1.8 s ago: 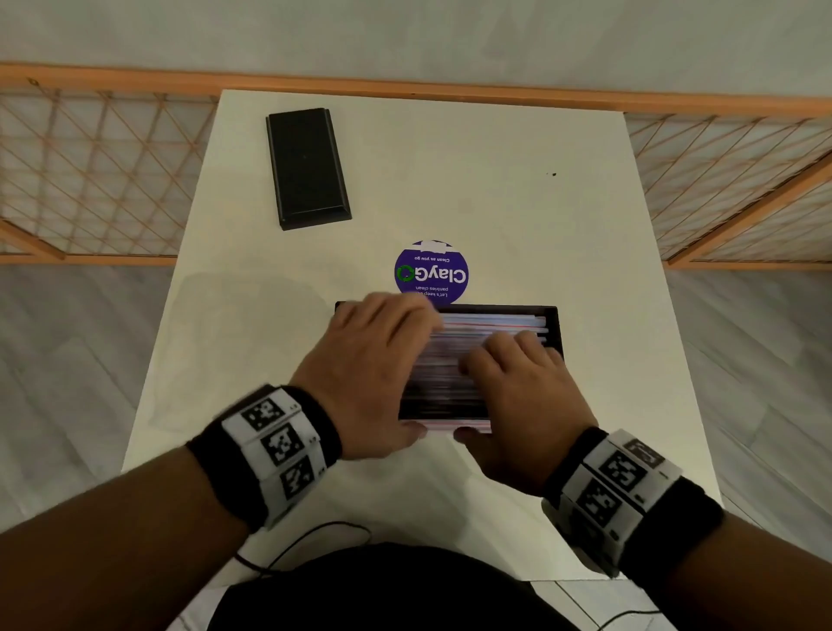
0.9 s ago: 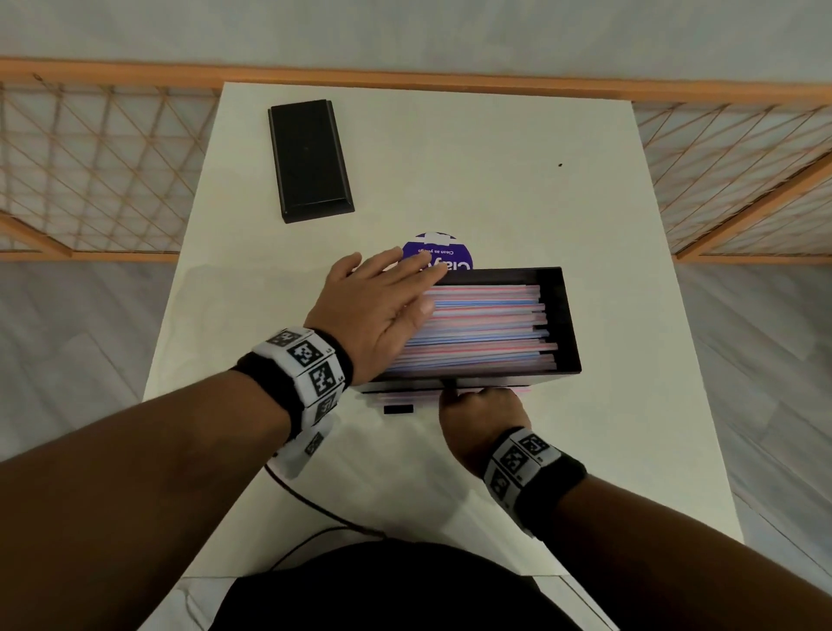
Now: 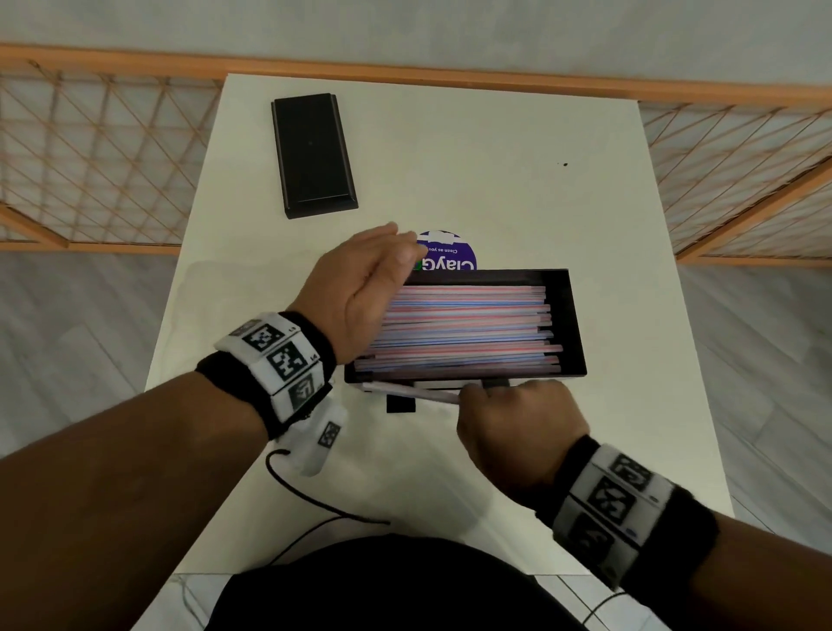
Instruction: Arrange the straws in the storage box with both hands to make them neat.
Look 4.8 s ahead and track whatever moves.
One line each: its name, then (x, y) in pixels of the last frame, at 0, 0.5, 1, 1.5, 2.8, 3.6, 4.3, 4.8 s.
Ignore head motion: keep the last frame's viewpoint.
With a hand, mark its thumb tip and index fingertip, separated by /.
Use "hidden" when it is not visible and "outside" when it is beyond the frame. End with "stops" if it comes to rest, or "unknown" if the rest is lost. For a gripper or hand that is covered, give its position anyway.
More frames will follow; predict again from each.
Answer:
black straw storage box: (465, 328) (463, 328) (467, 334) (467, 310) (466, 316) stops
pile of pink and blue straws: (458, 329) (452, 328) (456, 332) (463, 308) (454, 316) stops
single pale straw: hidden hidden hidden hidden (439, 387) (452, 318) hidden hidden
left hand: (400, 247)/(422, 247) (391, 269)/(402, 247) (396, 274)/(385, 243) (351, 221)/(404, 274) (340, 225)/(384, 247) (335, 207)/(363, 238) (349, 187)/(360, 239) (446, 255)/(447, 310)
right hand: (494, 431)/(494, 432) (408, 403)/(445, 319) (436, 359)/(469, 353) (586, 287)/(589, 319) (457, 397)/(451, 392) (451, 331)/(482, 352) (450, 297)/(451, 296) (463, 288)/(449, 296)

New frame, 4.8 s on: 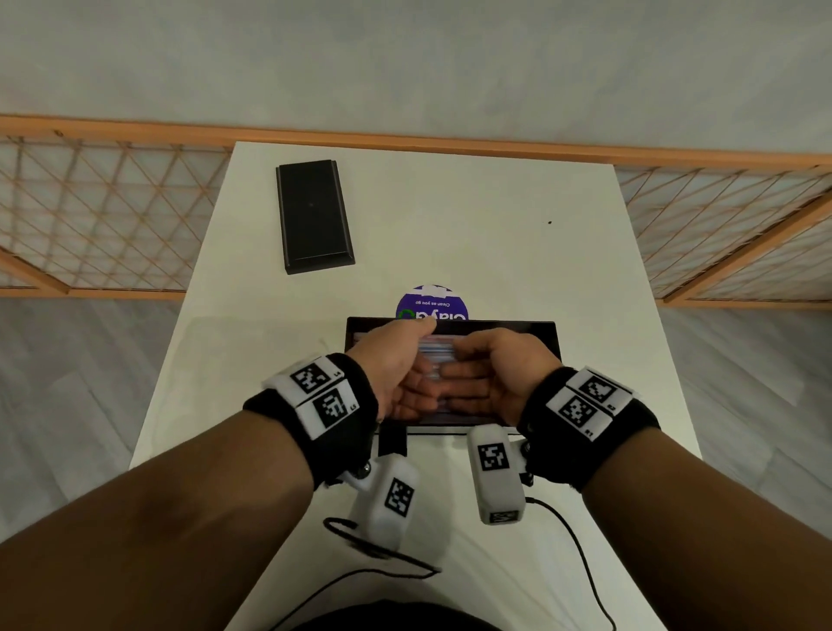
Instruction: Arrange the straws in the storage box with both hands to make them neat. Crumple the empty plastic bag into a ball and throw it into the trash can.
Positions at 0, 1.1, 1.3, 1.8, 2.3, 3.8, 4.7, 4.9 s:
clear plastic bag: (247, 388) (247, 388) (247, 388) (247, 388) (247, 388) (247, 388) (284, 258) (390, 221)
left hand: (437, 317)/(439, 370) (416, 303)/(424, 352) (421, 307)/(428, 363) (431, 317)/(434, 383) (256, 271)/(259, 297) (304, 376)/(239, 327) (260, 249)/(266, 250) (346, 196)/(370, 186)
right hand: (454, 348)/(441, 355) (465, 336)/(458, 340) (463, 335)/(458, 341) (455, 341)/(456, 357) (465, 331)/(458, 338) (448, 347)/(453, 356) (484, 277)/(488, 270) (497, 237)/(536, 101)

